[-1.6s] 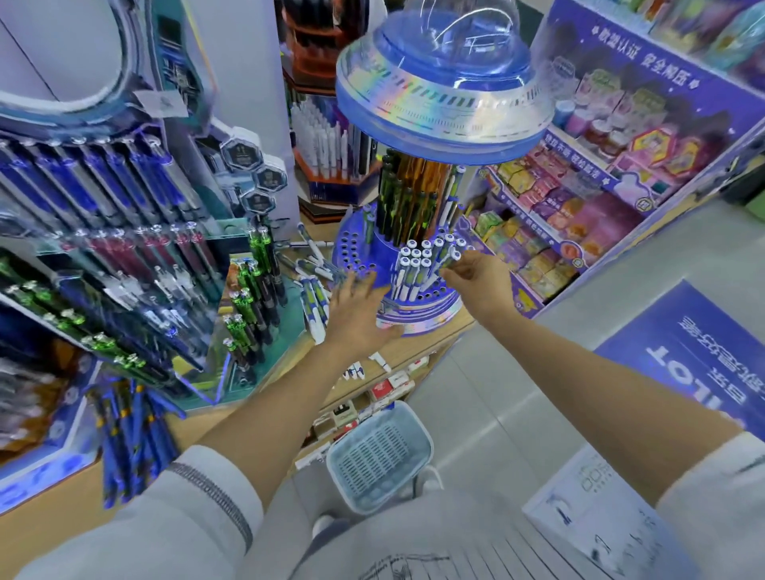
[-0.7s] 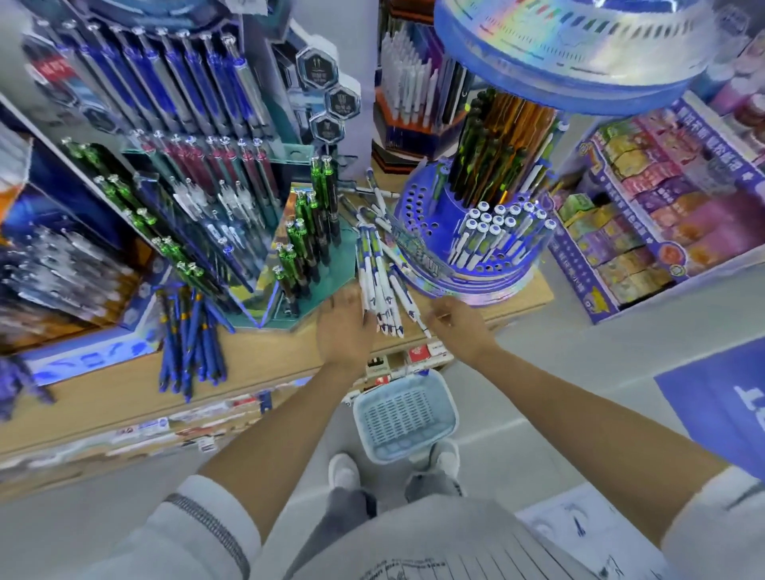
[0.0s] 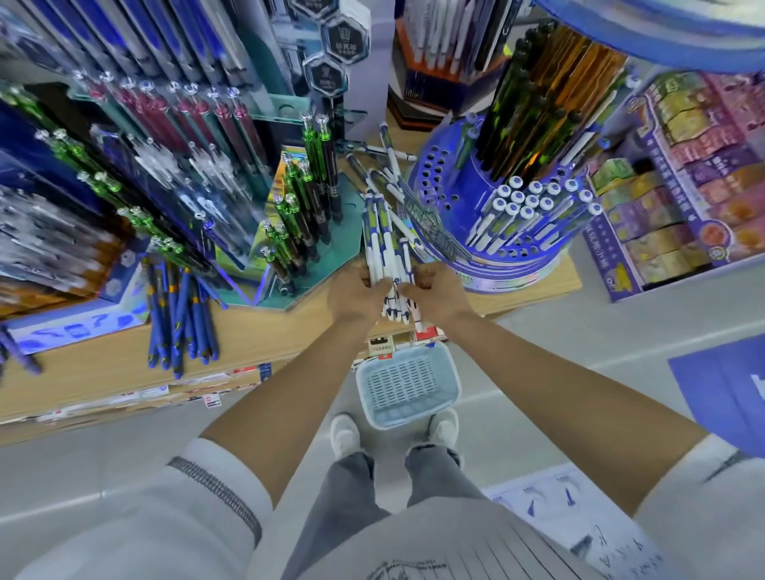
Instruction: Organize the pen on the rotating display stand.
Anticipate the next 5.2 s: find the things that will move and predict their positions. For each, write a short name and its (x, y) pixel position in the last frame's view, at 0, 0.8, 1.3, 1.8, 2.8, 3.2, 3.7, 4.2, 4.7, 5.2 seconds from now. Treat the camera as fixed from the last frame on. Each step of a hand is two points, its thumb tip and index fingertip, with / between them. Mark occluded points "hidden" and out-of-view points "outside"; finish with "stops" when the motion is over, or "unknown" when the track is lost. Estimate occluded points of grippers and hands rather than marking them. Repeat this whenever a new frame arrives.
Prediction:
bunch of white pens: (387, 261) (382, 275) (375, 327) (345, 505) (442, 320) (392, 269) (407, 406) (416, 353) (400, 241) (373, 212)
white pen with green and blue grip: (410, 287) (426, 290) (429, 304) (424, 326) (585, 216) (562, 224) (578, 235) hidden hidden hidden
white pen with green and blue grip: hidden hidden hidden hidden hidden hidden (492, 246) (615, 234) (596, 220) (584, 222)
left hand: (388, 275)/(380, 283) (375, 262)/(374, 277) (382, 267)/(381, 290) (413, 289)/(403, 296) (446, 249)/(430, 236) (445, 246)/(436, 244) (468, 274)/(469, 269) (464, 257)/(449, 271) (459, 246)/(455, 257) (463, 241)/(459, 253)
right hand: (396, 284)/(412, 278) (408, 275)/(417, 284) (414, 293)/(419, 293) (408, 310)/(407, 305) (569, 224)/(580, 224) (542, 226)/(548, 221) (480, 252)/(485, 271) (600, 232)/(594, 249) (580, 215)/(596, 223) (570, 218)/(590, 224)

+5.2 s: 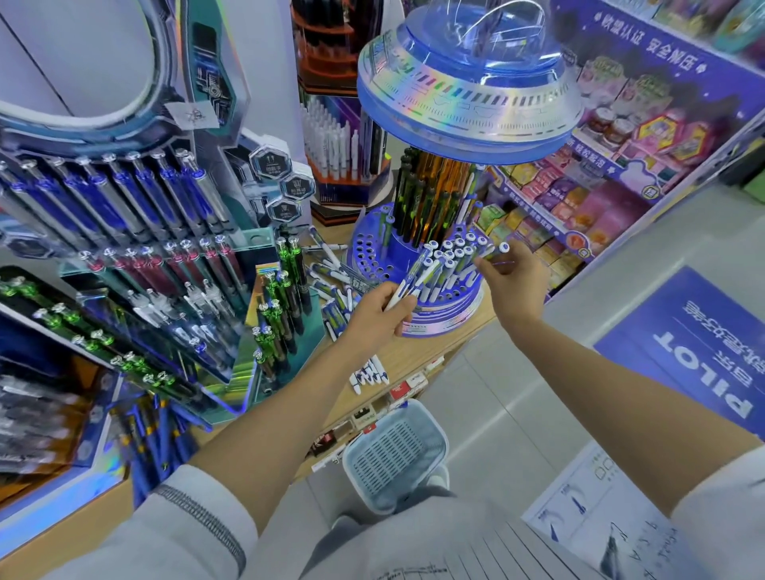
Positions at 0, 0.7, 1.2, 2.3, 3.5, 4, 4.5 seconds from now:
bunch of white pens: (406, 283) (407, 279) (423, 286) hidden hidden hidden hidden
bunch of white pens: hidden hidden hidden hidden (361, 332) (361, 332) (360, 314)
white pen with green and blue grip: hidden hidden (465, 283) (480, 265) hidden hidden hidden
white pen with green and blue grip: hidden hidden hidden (448, 296) (481, 263) hidden hidden
left hand: (412, 297)/(412, 307) (407, 295)/(406, 309) (421, 299)/(429, 308) (446, 310)/(445, 307) (408, 323)/(405, 289) (351, 361)/(344, 369) (357, 344)/(352, 363)
right hand: (479, 258)/(493, 258) (474, 268)/(472, 272) (476, 271)/(474, 284) (457, 295)/(457, 301) (463, 284)/(466, 285) (379, 353)/(380, 345) (358, 341)/(361, 347)

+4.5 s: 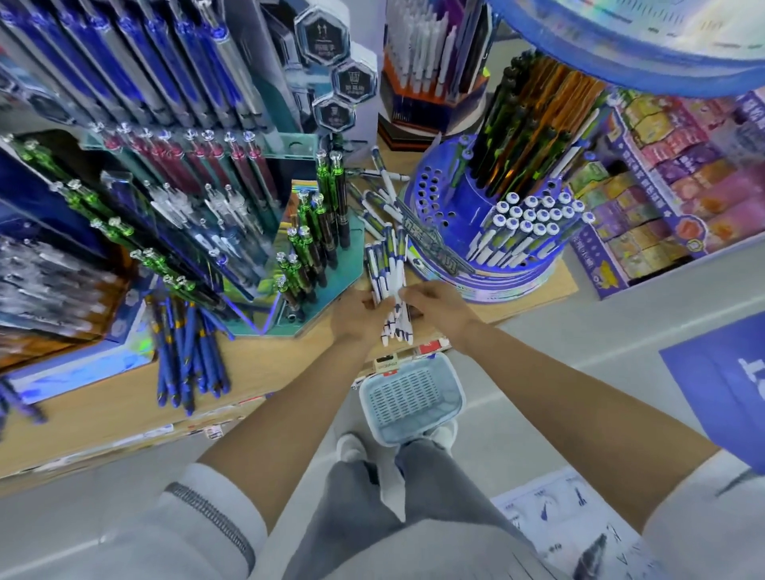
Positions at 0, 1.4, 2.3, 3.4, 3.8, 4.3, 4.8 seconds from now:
bunch of white pens: (387, 277) (394, 340) (469, 485) (505, 337) (537, 384) (682, 490) (664, 397)
white pen with green and blue grip: hidden (424, 303) (518, 327) (568, 235) (572, 236) hidden hidden
white pen with green and blue grip: hidden hidden hidden hidden hidden (537, 302) (594, 239)
left hand: (394, 293)/(384, 310) (387, 324)/(380, 316) (445, 295)/(435, 306) (472, 272)/(458, 275) (483, 281)/(478, 286) (509, 308)/(504, 311) (496, 282)/(488, 289)
right hand: (396, 290)/(397, 297) (412, 316)/(417, 308) (514, 303)/(505, 313) (560, 242)/(566, 241) (552, 256)/(550, 253) (575, 281)/(569, 285) (611, 239)/(614, 239)

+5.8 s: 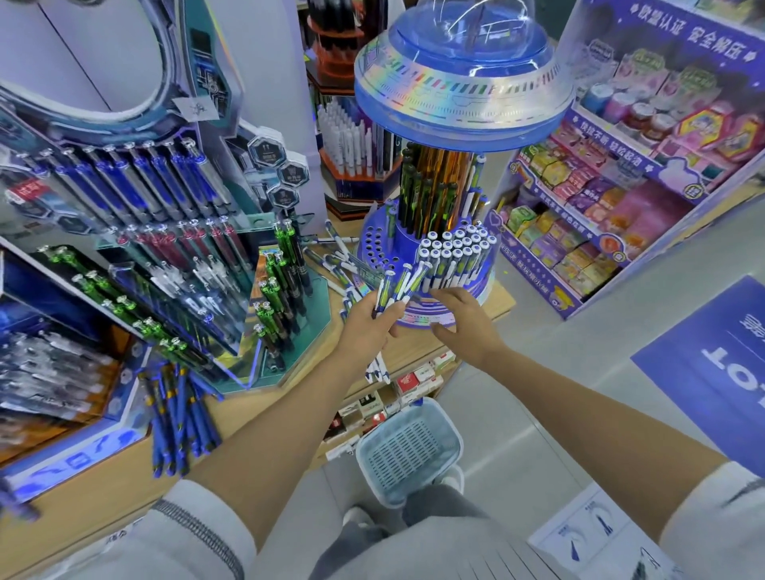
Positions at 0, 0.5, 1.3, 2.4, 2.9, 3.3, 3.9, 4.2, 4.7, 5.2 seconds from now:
bunch of white pens: (396, 292) (394, 284) (377, 286) (392, 283) (389, 279) (404, 284) (395, 275) (394, 273) (400, 279) (403, 287)
white pen with green and blue grip: hidden hidden hidden hidden hidden (418, 275) (486, 236) (462, 249) (454, 250) (454, 250)
white pen with green and blue grip: hidden hidden hidden hidden hidden hidden hidden hidden (409, 274) (469, 255)
left hand: (402, 298)/(403, 302) (396, 295)/(400, 296) (381, 293)/(382, 289) (394, 294)/(398, 291) (392, 290)/(396, 288) (406, 292)/(411, 290) (401, 287)/(404, 284) (402, 285)/(406, 283) (407, 293)/(410, 291) (414, 292)/(421, 298)
right hand: (434, 322)/(432, 292) (456, 326)/(454, 291) (453, 304)/(441, 288) (434, 311)/(425, 283) (444, 309)/(434, 284) (434, 288)/(433, 281) (492, 227)/(501, 225) (462, 245)/(467, 241) (455, 257)/(456, 263) (489, 243)/(490, 252)

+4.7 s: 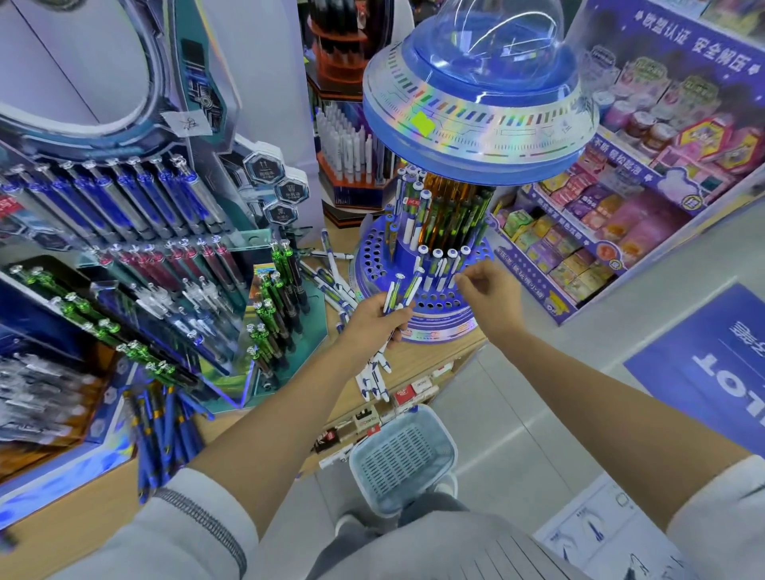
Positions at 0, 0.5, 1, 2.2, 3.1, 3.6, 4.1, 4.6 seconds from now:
white pen with green and blue grip: (410, 291) (473, 273) (482, 261) (469, 272) (469, 272) hidden hidden hidden
white pen with green and blue grip: hidden hidden hidden (498, 269) (476, 279) stops
left hand: (407, 311)/(411, 309) (415, 310)/(422, 316) (405, 306)/(415, 306) (424, 322)/(421, 291) (389, 327)/(392, 314) (375, 367)/(351, 357) (365, 367)/(342, 367) (352, 371)/(335, 374)
right hand: (457, 274)/(458, 280) (494, 261)/(494, 271) (489, 256)/(491, 260) (502, 257)/(517, 260) (467, 298)/(464, 298) (376, 352)/(375, 352) (371, 358)/(376, 359) (375, 360)/(386, 359)

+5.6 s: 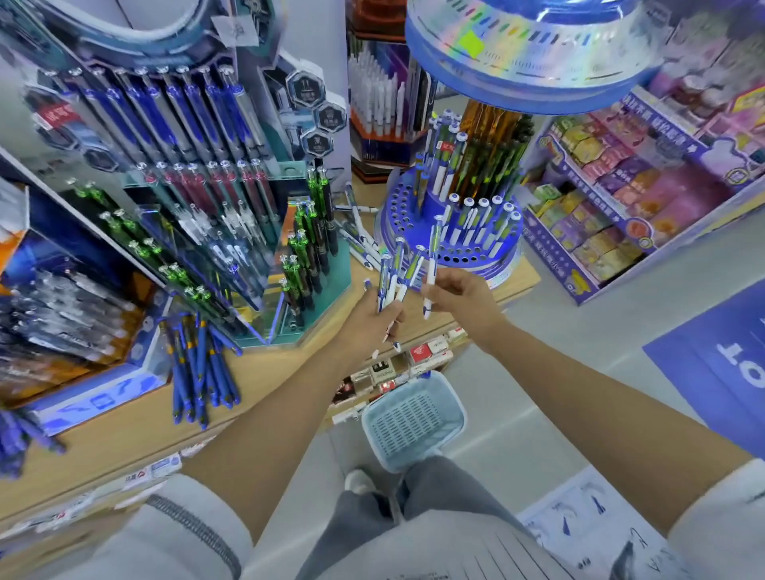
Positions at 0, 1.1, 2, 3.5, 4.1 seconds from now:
bunch of white pens: (396, 281) (424, 238) (431, 240) (443, 233) (460, 251)
white pen with green and blue grip: (432, 268) (532, 224) (526, 212) hidden hidden
white pen with green and blue grip: hidden hidden (447, 234) (528, 215) (525, 211)
left hand: (396, 302)/(399, 301) (422, 258)/(426, 253) (427, 264)/(432, 265) (445, 252)/(448, 259) (461, 268)/(464, 273)
right hand: (421, 290)/(427, 292) (509, 240)/(510, 251) (511, 221)/(512, 222) (522, 219)/(538, 219) (471, 241)/(468, 254)

